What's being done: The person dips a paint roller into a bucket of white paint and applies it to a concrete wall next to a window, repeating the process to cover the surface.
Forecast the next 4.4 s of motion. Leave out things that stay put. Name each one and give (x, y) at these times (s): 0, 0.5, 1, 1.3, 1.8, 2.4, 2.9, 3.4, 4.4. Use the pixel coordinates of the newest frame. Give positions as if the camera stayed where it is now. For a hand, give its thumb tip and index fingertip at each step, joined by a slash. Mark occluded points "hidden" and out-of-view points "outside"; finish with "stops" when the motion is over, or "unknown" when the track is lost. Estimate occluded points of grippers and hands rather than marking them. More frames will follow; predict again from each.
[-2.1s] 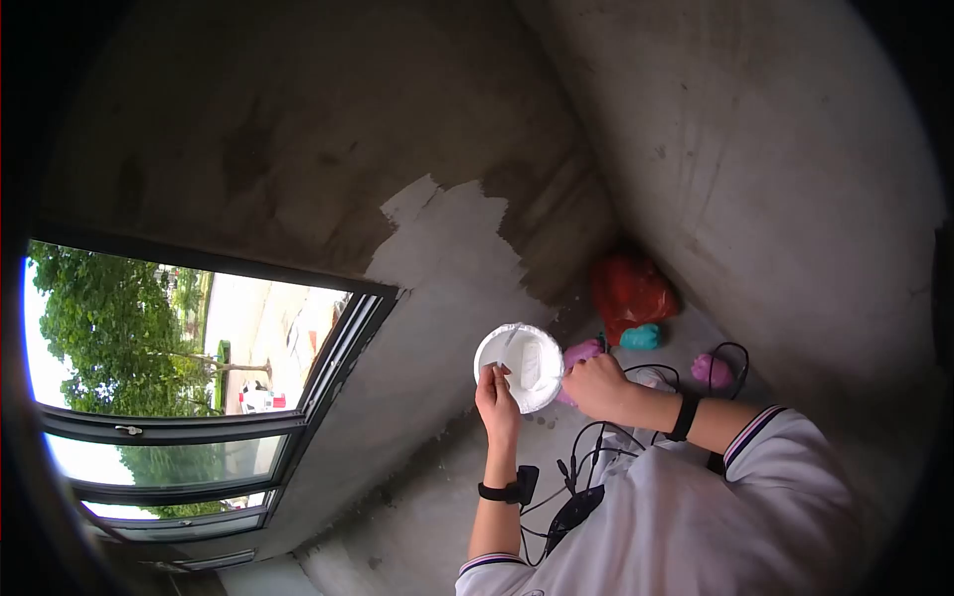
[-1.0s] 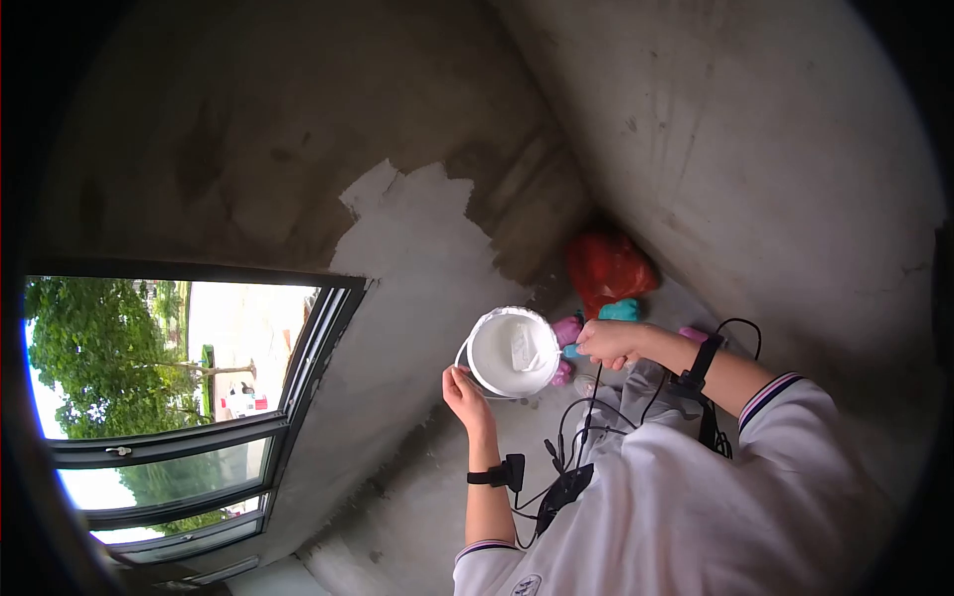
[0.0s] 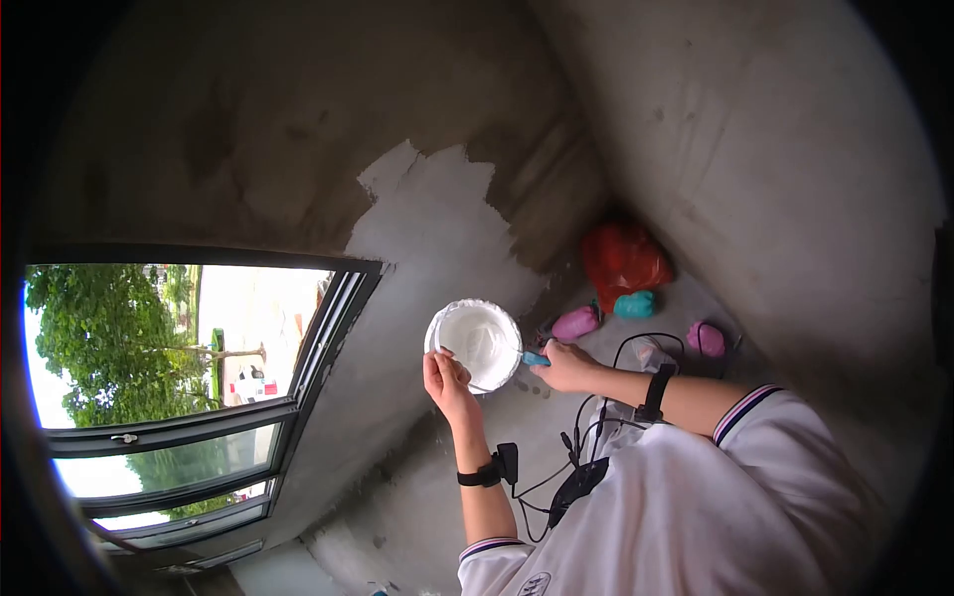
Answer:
white paint bucket: (475, 346) (463, 327) (485, 353) (471, 351) (422, 390) (456, 413) (452, 420) (427, 430) (389, 416)
paint roller with blue handle: (514, 355) (500, 330) (526, 356) (523, 348) (475, 372) (493, 398) (467, 404) (439, 411) (451, 405)
left hand: (438, 353)/(451, 358) (427, 350)/(441, 350) (475, 336)/(484, 340) (470, 361)/(480, 364) (454, 393)/(456, 391) (440, 405)/(444, 405) (429, 407)/(431, 407) (416, 423)/(423, 420) (364, 426)/(381, 417)
right hand: (539, 361)/(550, 350) (547, 350)/(538, 328) (546, 366)/(559, 381) (535, 359)/(549, 354) (501, 388)/(511, 388) (501, 400)/(510, 392) (449, 412)/(464, 406) (442, 406)/(450, 395) (489, 394)/(471, 387)

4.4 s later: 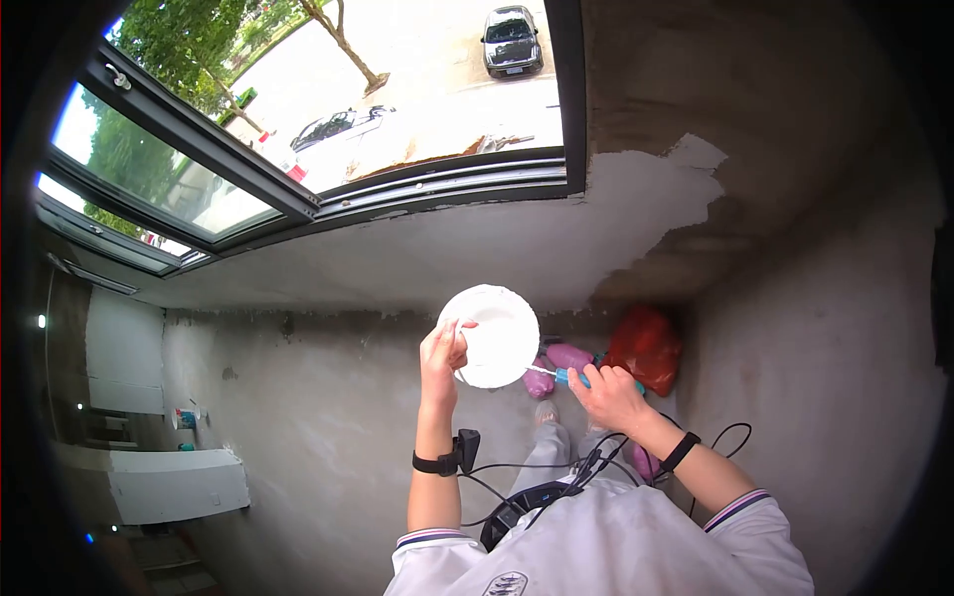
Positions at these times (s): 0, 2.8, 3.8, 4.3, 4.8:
white paint bucket: (489, 335) (485, 398) (479, 369) (455, 380) (434, 391)
paint roller with blue handle: (538, 370) (560, 397) hidden hidden hidden
left hand: (450, 321)/(472, 326) (464, 365)/(493, 355) (443, 351)/(468, 356) unknown
right hand: (587, 389)/(578, 371) (604, 429)/(617, 439) unknown

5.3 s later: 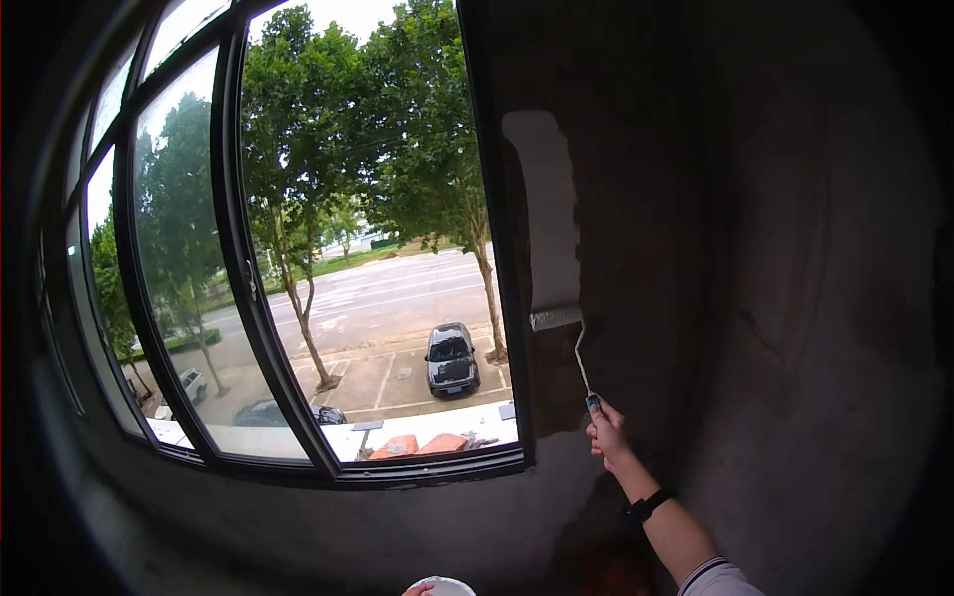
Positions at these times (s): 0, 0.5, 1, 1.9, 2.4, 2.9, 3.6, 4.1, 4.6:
white paint bucket: (441, 589) outside outside outside outside outside outside outside outside
paint roller with blue handle: (580, 358) (575, 246) (565, 162) (571, 427) (572, 415) (575, 288) (571, 462) (568, 468) (581, 358)
left hand: (423, 572)/(435, 575) (424, 579)/(433, 582) (419, 584)/(426, 586) outside outside outside outside outside outside
right hand: (593, 408)/(588, 398) (601, 288)/(592, 286) (588, 196)/(581, 196) (583, 470)/(580, 462) (585, 458)/(580, 448) (593, 332)/(583, 328) (580, 500)/(578, 495) (581, 504)/(577, 500) (597, 405)/(585, 405)

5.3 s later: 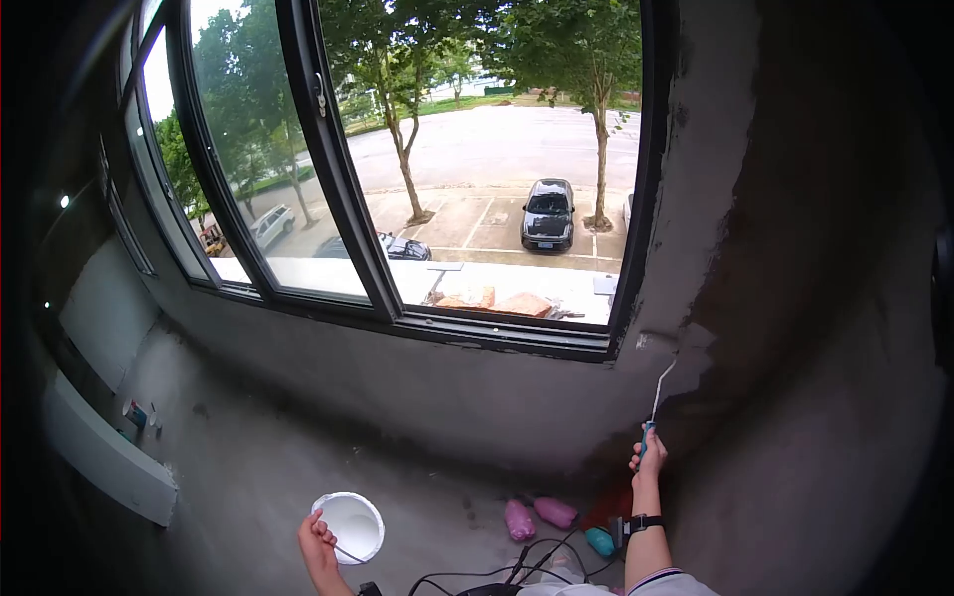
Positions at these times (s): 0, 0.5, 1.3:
white paint bucket: (347, 527) (402, 504) (460, 478)
paint roller with blue handle: (660, 381) (707, 321) (686, 381)
left hand: (311, 516)/(318, 514) (355, 489)/(363, 488) (413, 463)/(424, 462)
right hand: (654, 429)/(644, 428) (697, 374)/(679, 372) (680, 425)/(671, 442)

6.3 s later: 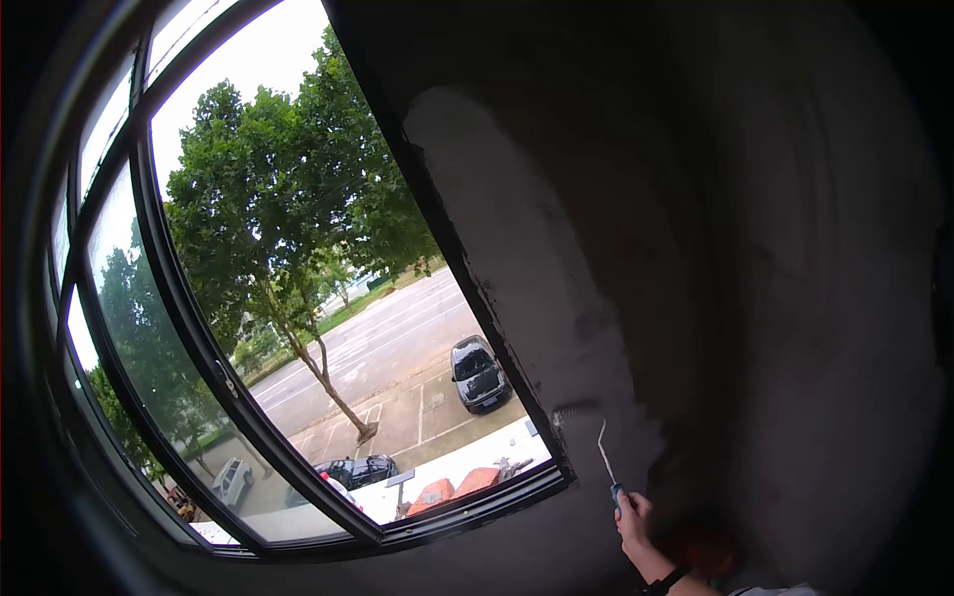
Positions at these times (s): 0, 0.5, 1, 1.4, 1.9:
paint roller with blue handle: hidden (642, 293) (640, 404) (610, 295) hidden

